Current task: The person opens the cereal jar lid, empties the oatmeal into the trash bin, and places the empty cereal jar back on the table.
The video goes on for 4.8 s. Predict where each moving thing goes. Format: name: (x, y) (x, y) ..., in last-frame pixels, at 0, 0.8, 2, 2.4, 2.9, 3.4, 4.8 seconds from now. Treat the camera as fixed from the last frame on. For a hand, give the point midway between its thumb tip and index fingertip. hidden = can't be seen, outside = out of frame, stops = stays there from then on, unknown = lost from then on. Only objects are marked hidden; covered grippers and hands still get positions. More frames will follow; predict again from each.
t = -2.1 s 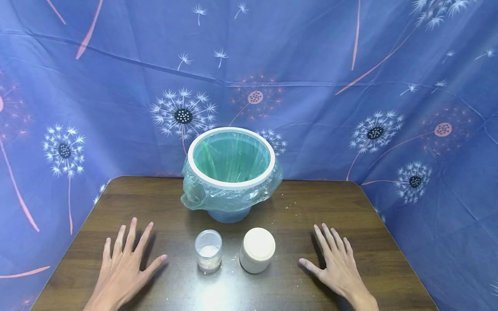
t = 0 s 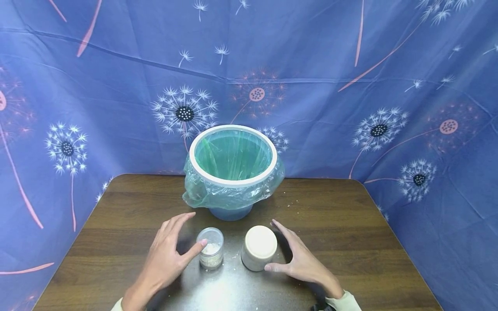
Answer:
clear cereal jar: (258, 257) (258, 257) (264, 252) (269, 251) (273, 249) stops
left hand: (203, 228) (246, 237) (269, 244) (272, 242) (279, 239) (286, 242) (282, 238)
right hand: (274, 245) (261, 255) (260, 253) (263, 254) (266, 250) (264, 253) (261, 250)

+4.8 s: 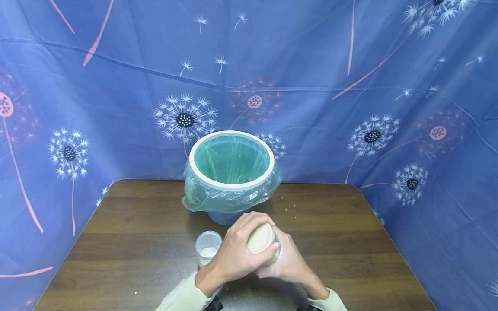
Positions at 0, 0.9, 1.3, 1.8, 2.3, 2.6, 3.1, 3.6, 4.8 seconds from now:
left hand: (280, 238) (279, 231) (278, 231) (280, 245) (276, 249) (275, 247) (274, 241) (271, 234) (271, 230)

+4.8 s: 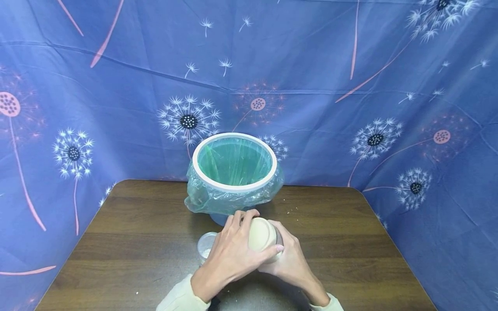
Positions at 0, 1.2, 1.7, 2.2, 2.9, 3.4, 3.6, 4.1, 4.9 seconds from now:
cream round jar lid: (261, 235) (261, 245) (262, 241) (262, 238) (264, 245) (263, 243) (262, 243) (262, 242) (260, 239)
left hand: (273, 232) (277, 250) (276, 243) (273, 237) (278, 252) (276, 251) (277, 249) (276, 244) (272, 238)

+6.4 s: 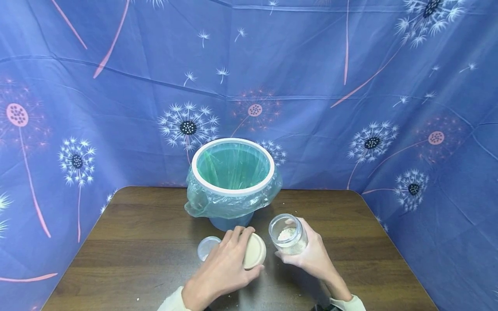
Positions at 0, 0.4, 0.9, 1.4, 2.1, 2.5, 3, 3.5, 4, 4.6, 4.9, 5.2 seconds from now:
clear cereal jar: (289, 235) (292, 230) (290, 227) (291, 223) (290, 222) (290, 221) (290, 221) (292, 222) stops
cream round jar lid: (252, 251) (258, 260) (256, 254) stops
left hand: (262, 251) (269, 261) (268, 258) (267, 258) (268, 258) (269, 258) (272, 262) (281, 288) (262, 265) (239, 229) (220, 215) (198, 195)
right hand: (286, 240) (290, 235) (289, 232) (291, 229) (290, 228) (289, 228) (290, 228) (292, 229) (292, 231) (292, 231) (293, 230) (294, 226)

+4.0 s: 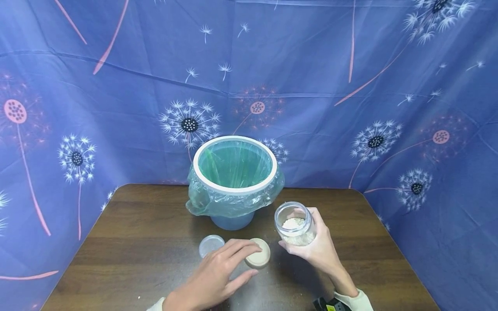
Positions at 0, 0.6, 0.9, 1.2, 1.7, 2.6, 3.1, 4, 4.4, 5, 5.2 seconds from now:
clear cereal jar: (295, 224) (296, 225) (296, 224) (297, 221) (298, 215) (293, 186) (288, 176) (283, 160) (281, 156) (276, 153) (274, 153)
left hand: (265, 266) (241, 230) (222, 215) (200, 195) (190, 179) (199, 162) (199, 167) stops
right hand: (294, 230) (295, 230) (295, 229) (296, 226) (296, 218) (293, 188) (290, 179) (285, 160) (282, 157) (278, 154) (277, 154)

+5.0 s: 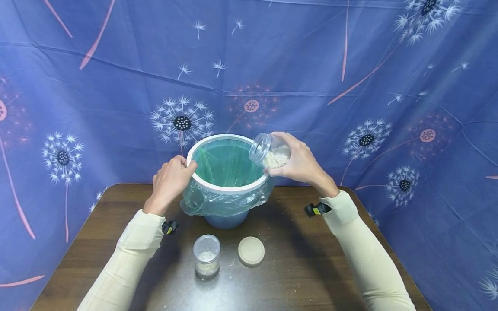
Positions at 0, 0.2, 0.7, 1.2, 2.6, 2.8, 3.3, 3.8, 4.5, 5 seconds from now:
clear cereal jar: (270, 152) (269, 152) (264, 151) (263, 152) (259, 152) stops
right hand: (272, 152) (272, 153) (268, 153) (266, 152) (263, 154) (262, 155) stops

